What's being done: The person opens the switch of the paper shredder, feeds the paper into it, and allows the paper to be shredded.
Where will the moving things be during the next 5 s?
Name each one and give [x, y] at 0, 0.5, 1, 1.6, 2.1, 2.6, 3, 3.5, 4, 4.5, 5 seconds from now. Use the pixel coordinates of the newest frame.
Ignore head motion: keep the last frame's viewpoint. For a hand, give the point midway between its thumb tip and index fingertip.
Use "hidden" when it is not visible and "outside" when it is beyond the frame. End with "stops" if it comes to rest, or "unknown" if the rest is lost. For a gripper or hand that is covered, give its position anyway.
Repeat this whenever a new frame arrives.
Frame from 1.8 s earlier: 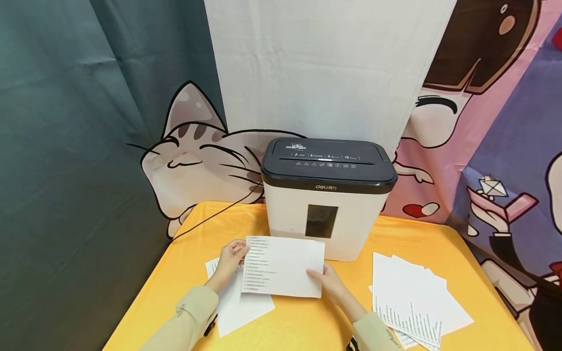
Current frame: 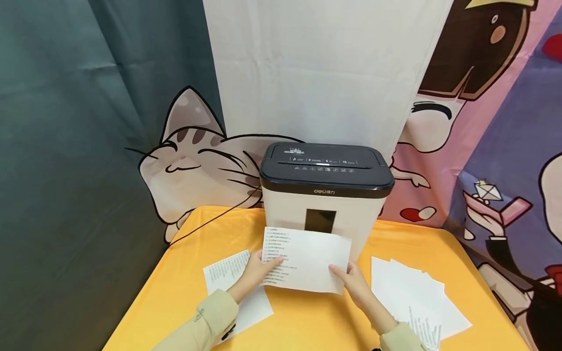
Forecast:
white printed paper sheet: [306, 260] [312, 253] [317, 244] [322, 232] [323, 223] [329, 209] [332, 201] [333, 191] [336, 181] [339, 165] [340, 153]
left hand: [282, 258] [287, 250] [291, 241] [295, 231] [290, 219] [288, 204] [284, 198] [286, 190] [285, 178] [287, 161] [289, 147]
right hand: [330, 264] [338, 258] [345, 247] [351, 236] [356, 227] [363, 215] [368, 207] [372, 198] [372, 191] [375, 173] [383, 163]

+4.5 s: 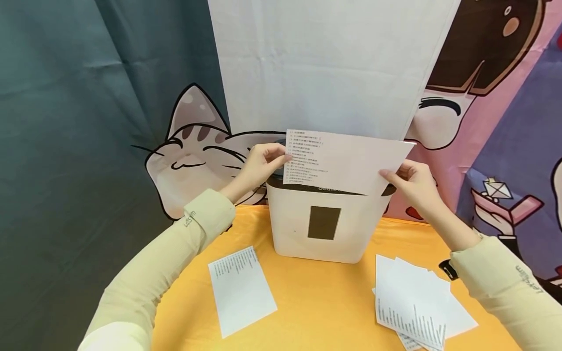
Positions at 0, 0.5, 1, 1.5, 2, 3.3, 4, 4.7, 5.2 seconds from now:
white printed paper sheet: [343, 163] [345, 150] [345, 140] [343, 136] [340, 137] [337, 141] [334, 145] [334, 148] [330, 156]
left hand: [291, 159] [293, 145] [293, 135] [293, 129] [292, 131] [291, 141] [290, 147] stops
right hand: [381, 171] [388, 161] [388, 147] [387, 142] [383, 142] [378, 150] [378, 149] [378, 152] [372, 155]

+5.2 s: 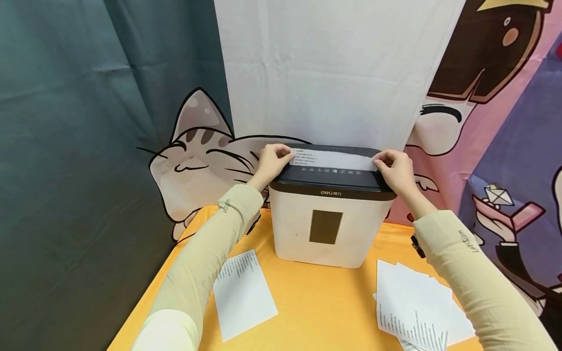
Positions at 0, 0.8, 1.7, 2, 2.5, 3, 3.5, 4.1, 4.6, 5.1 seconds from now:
left hand: [293, 153] [295, 154] [286, 162] [278, 166] [265, 188] [249, 212] [241, 227] [230, 242] [231, 254] [234, 262]
right hand: [374, 159] [370, 159] [370, 164] [370, 168] [371, 186] [369, 215] [377, 232] [356, 249] [342, 262] [320, 279]

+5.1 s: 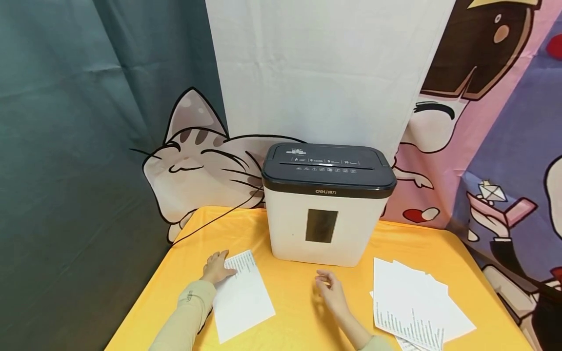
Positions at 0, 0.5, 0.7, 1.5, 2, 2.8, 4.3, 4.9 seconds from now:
white printed paper sheet: [241, 294] [240, 294] [240, 294] [242, 290] [241, 285] [256, 281] [283, 278] [288, 276]
left hand: [230, 263] [229, 267] [227, 269] [220, 276] [217, 276] [229, 276] [255, 274] [261, 274]
right hand: [316, 278] [301, 286] [300, 288] [308, 288] [306, 290] [301, 290] [301, 291] [309, 288]

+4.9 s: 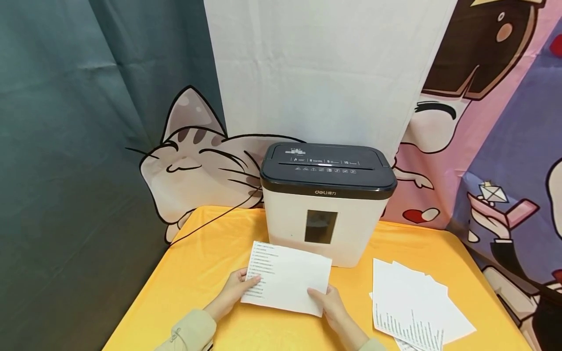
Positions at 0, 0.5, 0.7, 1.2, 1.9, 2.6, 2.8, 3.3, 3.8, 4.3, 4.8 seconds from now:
white printed paper sheet: [287, 279] [291, 278] [294, 276] [301, 273] [308, 267] [316, 256] [318, 253] [321, 243] [325, 233] [329, 229] [332, 214]
left hand: [259, 275] [263, 270] [264, 267] [266, 267] [270, 266] [276, 254] [276, 252] [276, 244] [275, 234] [272, 229] [276, 213]
right hand: [308, 289] [313, 288] [315, 287] [323, 283] [334, 274] [342, 264] [344, 260] [353, 252] [358, 244] [363, 238] [367, 226]

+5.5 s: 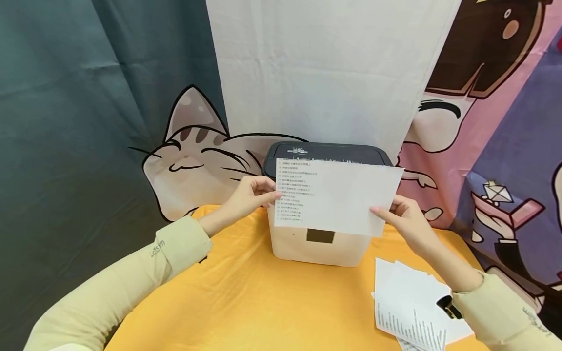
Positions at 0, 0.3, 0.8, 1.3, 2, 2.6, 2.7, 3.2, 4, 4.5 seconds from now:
white printed paper sheet: [335, 197] [336, 187] [333, 172] [336, 152] [341, 143] [340, 143] [339, 142] [336, 143] [333, 146] [331, 149]
left hand: [280, 195] [280, 187] [277, 170] [281, 153] [287, 143] [289, 140] [289, 141] [289, 144] stops
right hand: [372, 208] [373, 196] [372, 181] [376, 160] [380, 150] [379, 150] [379, 150] [385, 145] [379, 150] [376, 154]

